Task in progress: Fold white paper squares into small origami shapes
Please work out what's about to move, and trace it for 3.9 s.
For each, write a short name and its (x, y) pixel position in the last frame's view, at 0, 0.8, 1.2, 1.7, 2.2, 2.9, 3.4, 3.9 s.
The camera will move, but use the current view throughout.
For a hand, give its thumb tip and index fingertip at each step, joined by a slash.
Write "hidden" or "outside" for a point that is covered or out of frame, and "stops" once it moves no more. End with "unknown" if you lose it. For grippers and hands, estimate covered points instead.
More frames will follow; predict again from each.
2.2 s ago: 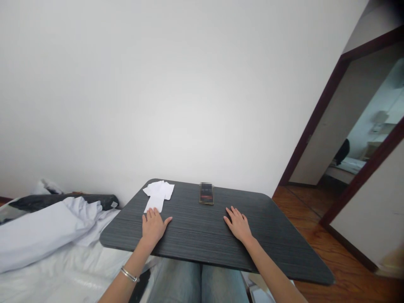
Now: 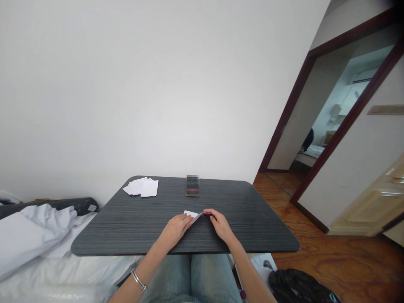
white paper sheet: (194, 216) (193, 225) (197, 215) (195, 218) (196, 221) stops
left hand: (192, 223)/(195, 221) (186, 223)/(192, 227) (191, 228)/(194, 216) (190, 223)/(186, 228) (190, 223)/(190, 213) stops
right hand: (212, 216)/(204, 211) (199, 226)/(198, 223) (202, 225)/(203, 222) (200, 222)/(201, 224) (202, 220)/(206, 216) (201, 221)/(200, 223) (201, 220)/(200, 225) (204, 222)/(204, 228)

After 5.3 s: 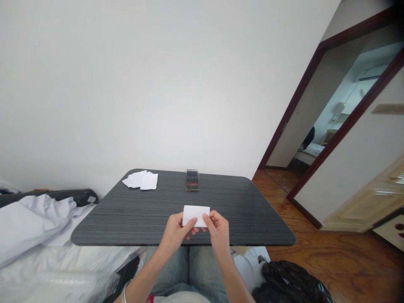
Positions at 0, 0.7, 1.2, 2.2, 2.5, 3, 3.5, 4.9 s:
left hand: (199, 219)/(199, 223) (195, 217)/(196, 223) (196, 217)/(195, 222) (191, 217)/(186, 225) (185, 212)/(185, 218) (194, 219)/(194, 224) (196, 215)/(197, 220) (192, 219)/(190, 222)
right hand: (204, 214)/(204, 221) (199, 219)/(200, 229) (202, 215)/(201, 225) (204, 214)/(203, 224) (205, 212)/(204, 222) (195, 217)/(194, 223) (198, 214)/(197, 221) (196, 218)/(199, 223)

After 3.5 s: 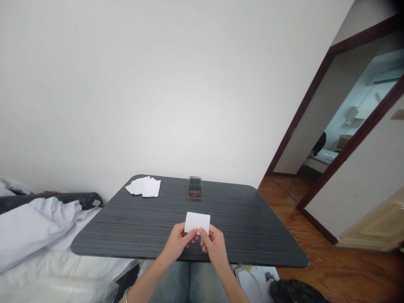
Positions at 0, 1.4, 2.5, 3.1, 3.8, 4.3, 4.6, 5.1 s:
white paper sheet: (198, 223) (193, 223) (196, 219) (194, 221) (194, 221) (199, 218) (195, 220) (189, 215)
left hand: (198, 229)/(199, 234) (193, 232)/(192, 235) (193, 227)/(192, 231) (193, 227)/(193, 231) (193, 228)/(193, 232) (190, 224)/(190, 227) (192, 227)/(192, 230) (187, 221)/(188, 225)
right hand: (200, 228)/(199, 235) (198, 231)/(201, 237) (198, 225)/(198, 229) (196, 228)/(197, 231) (196, 229)/(195, 231) (200, 226)/(200, 231) (198, 228)/(198, 231) (204, 223)/(203, 226)

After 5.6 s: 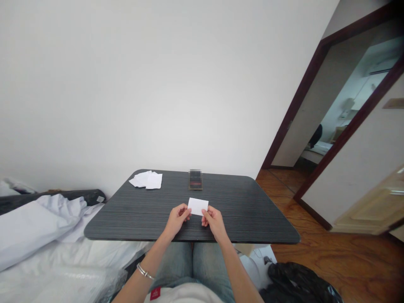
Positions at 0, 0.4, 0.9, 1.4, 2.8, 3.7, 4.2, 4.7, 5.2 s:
left hand: (192, 209)/(190, 214) (190, 209)/(189, 207) (190, 210)/(188, 208) (190, 209)/(187, 206) (195, 213)/(191, 218) (193, 214)/(195, 211) (194, 217)/(194, 216) stops
right hand: (203, 210)/(202, 215) (203, 209)/(204, 216) (206, 208)/(205, 215) (205, 209)/(205, 216) (202, 212)/(203, 217) (204, 215)/(200, 212) (202, 218)/(199, 215) (202, 213)/(203, 219) (201, 214)/(203, 220)

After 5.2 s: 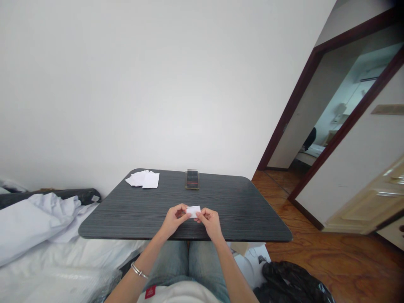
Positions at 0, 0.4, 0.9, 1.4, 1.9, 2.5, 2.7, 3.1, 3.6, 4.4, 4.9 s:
left hand: (191, 214)/(187, 217) (190, 212)/(185, 215) (190, 211)/(188, 209) (189, 211)/(188, 211) (192, 214)/(192, 210) (191, 215)/(191, 211) (192, 215)/(191, 209) (192, 214)/(188, 218) (190, 211)/(187, 216) (192, 213)/(188, 218) (192, 214)/(189, 220)

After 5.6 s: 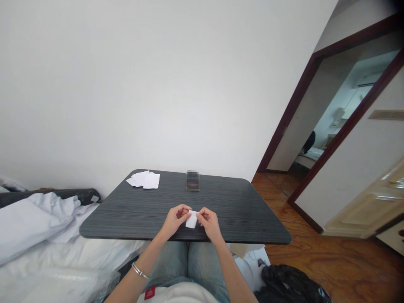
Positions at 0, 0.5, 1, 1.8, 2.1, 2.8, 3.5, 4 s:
white paper sheet: (192, 219) (192, 221) (192, 221) (190, 223) (191, 224) (188, 219) (185, 212) (191, 220)
left hand: (191, 214)/(191, 212) (191, 215)/(191, 214) (192, 215)/(191, 217) (191, 215)/(190, 219) (192, 215)/(191, 220) (189, 212)/(187, 216) (183, 207)/(183, 212) (191, 213)/(189, 217)

